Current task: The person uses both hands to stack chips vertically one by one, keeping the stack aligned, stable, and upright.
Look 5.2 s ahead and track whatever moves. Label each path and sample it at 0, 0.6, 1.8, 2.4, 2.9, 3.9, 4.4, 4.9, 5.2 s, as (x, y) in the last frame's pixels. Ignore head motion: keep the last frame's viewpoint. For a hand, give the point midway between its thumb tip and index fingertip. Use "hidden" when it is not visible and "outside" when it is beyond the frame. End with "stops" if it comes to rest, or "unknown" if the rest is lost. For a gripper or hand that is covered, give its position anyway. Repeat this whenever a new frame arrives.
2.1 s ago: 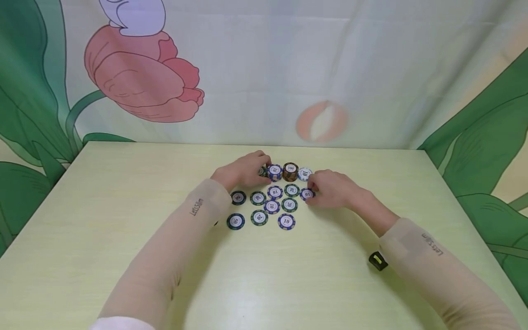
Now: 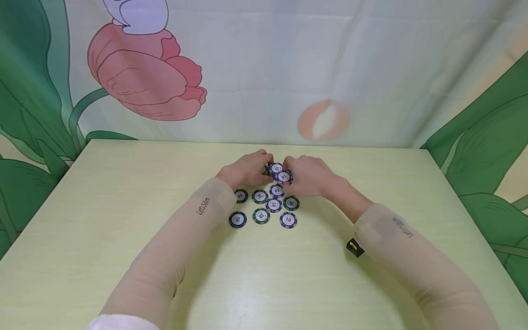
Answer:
purple poker chip: (284, 177) (278, 173) (277, 169) stops
purple poker chip: (276, 191) (276, 191) (276, 191) (276, 191) (276, 191) (278, 193) (278, 193) (278, 185) (278, 175)
right hand: (278, 177) (273, 175) (273, 171) (274, 170) (275, 177) (273, 191) (273, 192) (272, 184) (273, 175)

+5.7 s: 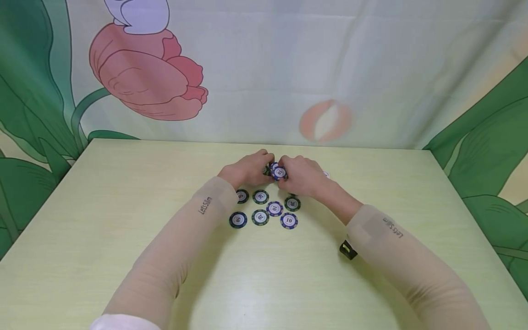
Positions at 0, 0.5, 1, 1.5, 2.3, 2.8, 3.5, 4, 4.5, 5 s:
purple poker chip: (275, 209) (275, 209) (275, 209) (275, 209) (275, 209) (274, 208) (277, 200) (275, 202) (278, 196) (283, 175)
right hand: (274, 174) (273, 171) (274, 173) (272, 172) (273, 189) (268, 205) (269, 197) (270, 200) (271, 195) (277, 177)

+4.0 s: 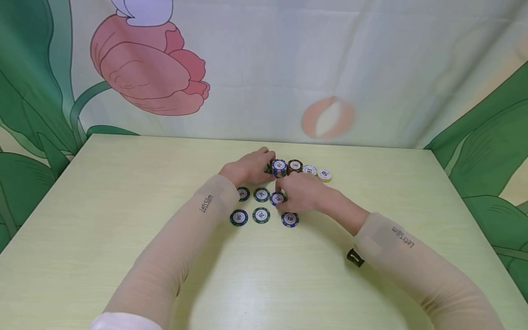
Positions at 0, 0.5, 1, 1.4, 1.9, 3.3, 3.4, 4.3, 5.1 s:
purple poker chip: (277, 198) (280, 192) (285, 171) (282, 167) (281, 164) stops
right hand: (271, 197) (273, 191) (278, 173) (276, 169) (275, 166) (275, 165) (276, 166) (283, 202) (277, 204)

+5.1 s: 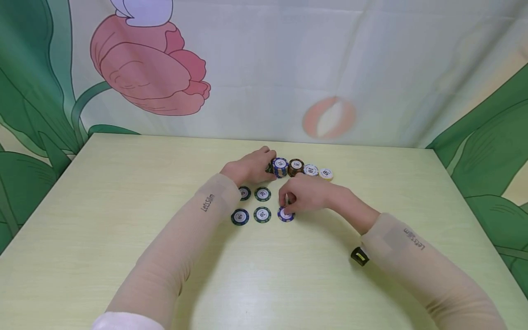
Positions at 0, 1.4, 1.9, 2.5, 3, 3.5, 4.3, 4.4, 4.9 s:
purple poker chip: (285, 214) (281, 205) (281, 206) (284, 185) (286, 171) (283, 166) stops
right hand: (276, 206) (275, 203) (276, 203) (278, 184) (279, 172) (277, 168) stops

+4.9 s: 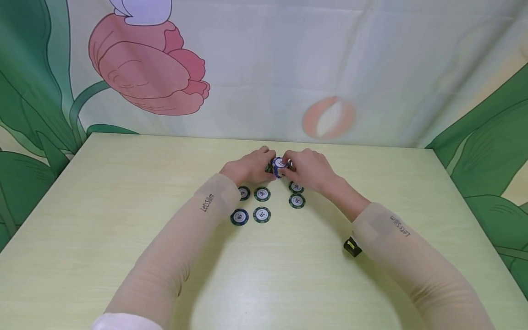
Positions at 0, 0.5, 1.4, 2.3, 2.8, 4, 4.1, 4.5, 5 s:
left hand: (269, 168) (269, 168) (268, 168) (261, 169) (259, 169) stops
right hand: (275, 167) (275, 167) (282, 183) (284, 196) (291, 199) (285, 202) (285, 201) (288, 203) (284, 197)

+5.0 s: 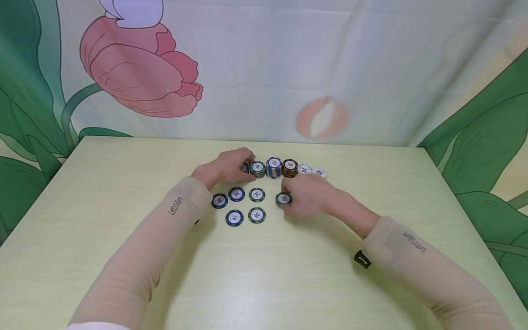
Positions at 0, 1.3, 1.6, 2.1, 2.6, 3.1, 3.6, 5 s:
green poker chip: (284, 199) (263, 175) (261, 174) (258, 170) (259, 170) stops
right hand: (279, 197) (260, 176) (257, 175) (256, 174) (255, 173) (256, 171) (254, 170) (268, 172)

